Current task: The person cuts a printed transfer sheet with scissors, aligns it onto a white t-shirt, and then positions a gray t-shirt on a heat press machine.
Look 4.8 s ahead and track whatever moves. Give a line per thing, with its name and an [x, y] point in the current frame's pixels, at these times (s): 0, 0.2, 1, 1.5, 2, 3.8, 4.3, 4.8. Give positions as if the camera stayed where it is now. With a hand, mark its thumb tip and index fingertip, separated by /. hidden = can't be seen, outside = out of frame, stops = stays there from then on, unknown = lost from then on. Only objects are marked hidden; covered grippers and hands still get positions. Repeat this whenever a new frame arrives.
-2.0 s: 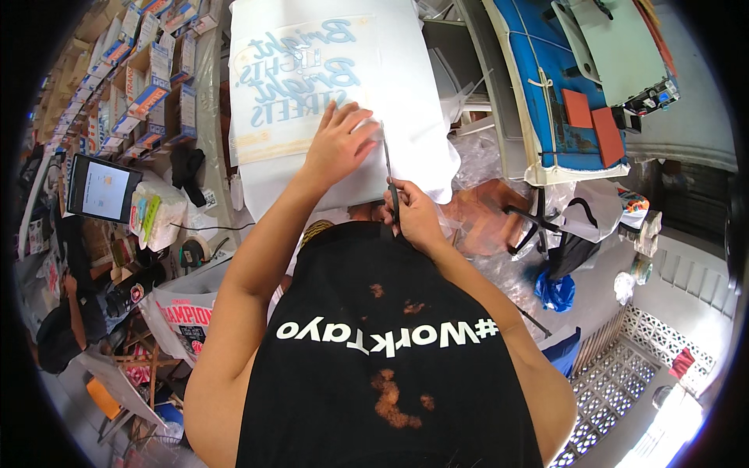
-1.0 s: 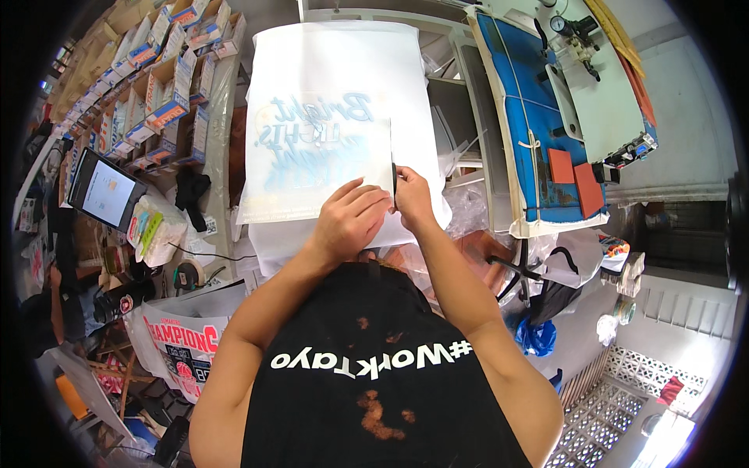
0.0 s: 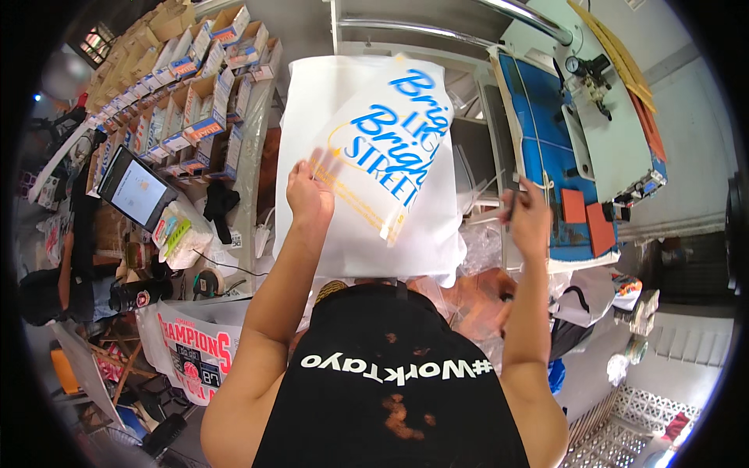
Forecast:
black-handled scissors: [514, 204] [651, 164] hidden hidden hidden hidden hidden hidden
Bright Lights transfer sheet: [392, 143] [371, 148] [366, 143] [366, 139] [370, 131] stops
left hand: [300, 164]/[305, 159] [294, 185]/[297, 178] [348, 197]/[346, 177] [321, 190]/[322, 174] [317, 182]/[318, 168] [311, 177]/[313, 164] [312, 178]/[313, 163] unknown
right hand: [516, 193]/[518, 177] [652, 162]/[656, 153] [418, 248]/[417, 228] [419, 193]/[425, 173] [415, 180]/[424, 161] unknown

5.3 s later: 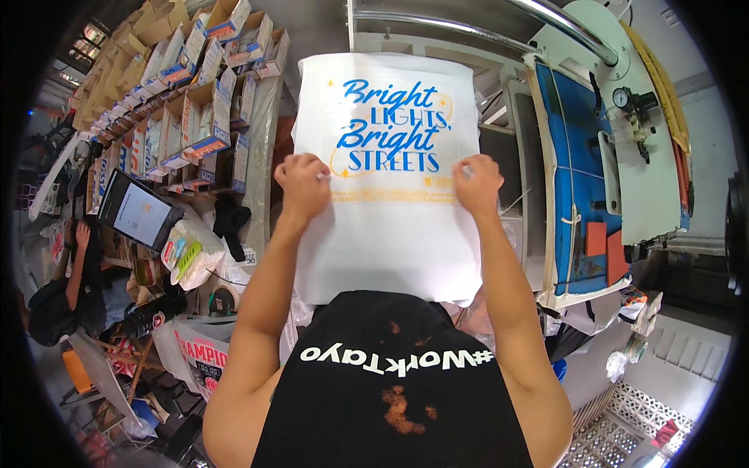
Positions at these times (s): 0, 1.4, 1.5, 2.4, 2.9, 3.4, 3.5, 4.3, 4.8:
left hand: [315, 176]/[317, 159] [254, 109]/[265, 101] [262, 110]/[276, 104] [265, 194]/[266, 171] [284, 186]/[286, 174] [334, 196]/[328, 187] stops
right hand: [456, 169]/[464, 159] [509, 114]/[498, 104] [504, 118]/[489, 116] [508, 180]/[506, 178] [492, 184]/[497, 179] [451, 201]/[454, 187] stops

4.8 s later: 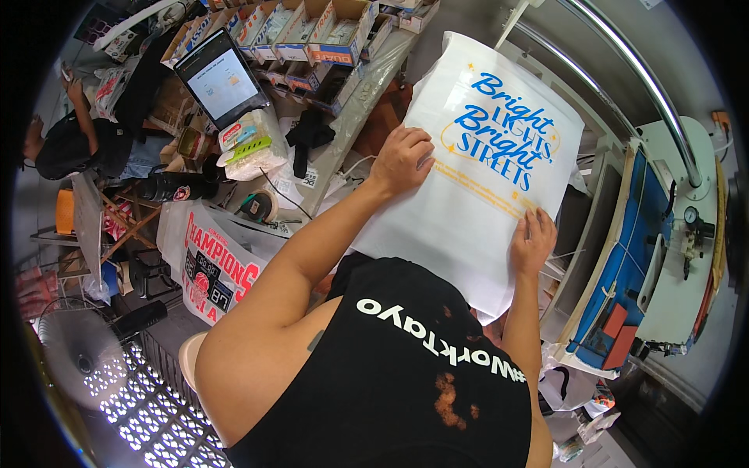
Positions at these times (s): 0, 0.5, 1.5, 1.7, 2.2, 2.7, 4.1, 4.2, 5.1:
left hand: [432, 160]/[429, 151] [427, 160]/[427, 149] [355, 138]/[365, 115] [353, 140]/[363, 114] [346, 137]/[356, 113] [359, 122]/[374, 123] [339, 181]/[339, 181] [346, 166]/[345, 164] [417, 168]/[424, 158]
right hand: [524, 222]/[530, 211] [523, 221]/[529, 212] [563, 253]/[577, 244] [563, 252]/[577, 244] [560, 254]/[575, 243] [559, 240]/[559, 233] [532, 280]/[531, 279] [537, 267]/[541, 265] [518, 239]/[526, 228]

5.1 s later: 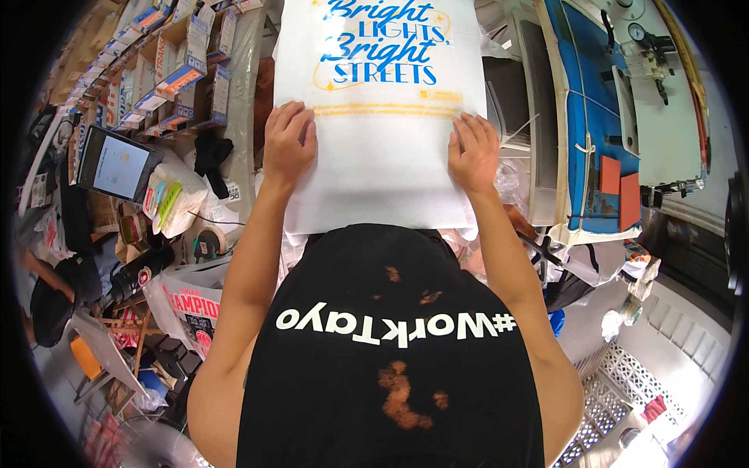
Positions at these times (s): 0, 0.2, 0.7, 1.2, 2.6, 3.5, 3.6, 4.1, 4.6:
left hand: [310, 125]/[310, 113] [309, 125]/[309, 112] [308, 125]/[308, 110] [305, 120]/[304, 106] [233, 117]/[234, 97] [268, 103]/[268, 94] [290, 100]/[291, 92] [310, 106]/[308, 99] [300, 75]/[297, 72]
right hand: [456, 136]/[458, 121] [454, 136]/[457, 121] [453, 137]/[456, 123] [460, 130]/[465, 117] [517, 115]/[518, 105] [487, 111]/[490, 102] [468, 107]/[470, 98] [446, 112]/[454, 103] [471, 78]/[476, 81]

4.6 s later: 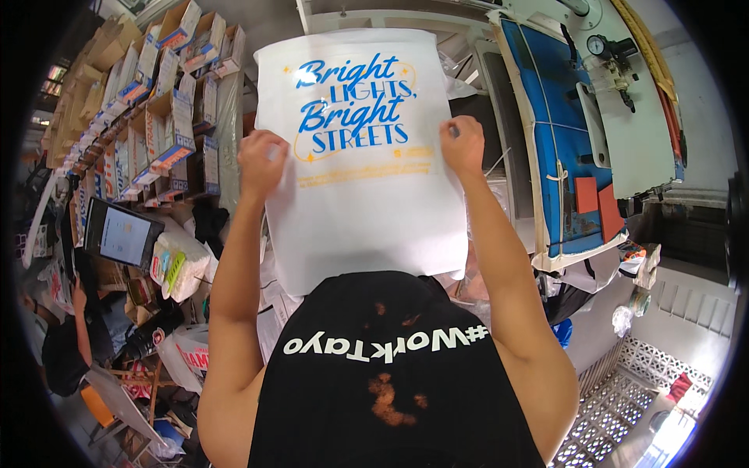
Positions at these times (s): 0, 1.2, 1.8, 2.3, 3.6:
white t-shirt: [363, 160] [359, 154] [314, 286] stops
heat press head with blue platen: [585, 131] [585, 131] [580, 126] [566, 126] [334, 190]
left hand: [281, 146]/[278, 143] [245, 135]/[242, 131] [305, 201]/[305, 184] [307, 197]/[307, 182] [276, 325]/[274, 321]
right hand: [440, 125]/[445, 127] [482, 103]/[487, 93] [620, 186]/[623, 191] [604, 189]/[610, 196] [356, 221]/[441, 186]

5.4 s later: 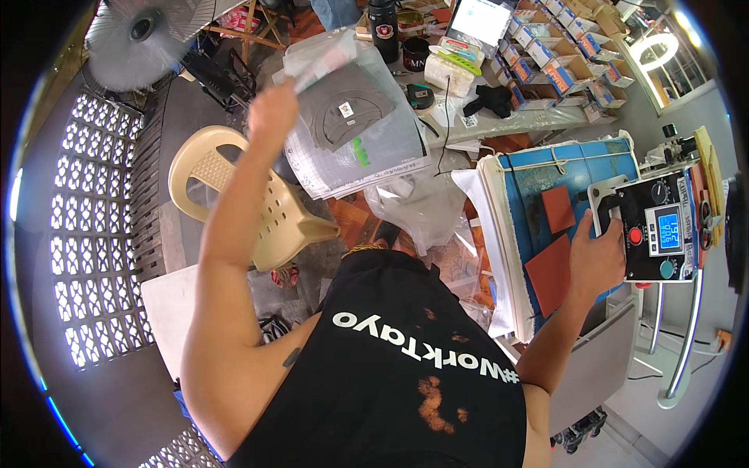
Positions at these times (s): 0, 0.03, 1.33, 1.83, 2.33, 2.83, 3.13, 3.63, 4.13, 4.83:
red Champions transfer sheet: [318, 66] [306, 92] [325, 113] [325, 113] [325, 113] [325, 113] [325, 113] [322, 105] [330, 56] [287, 51]
gray t-shirt: [345, 108] [345, 108] hidden hidden hidden hidden hidden [374, 111] [345, 68] [304, 19]
left hand: [300, 103]/[295, 92] [310, 115]/[304, 103] [345, 306]/[345, 310] [360, 296]/[356, 299] [378, 238]/[372, 240] [395, 225]/[387, 228] [392, 230]/[387, 230] [347, 134]/[344, 100] [313, 79]/[317, 67] [280, 34]/[280, 16]

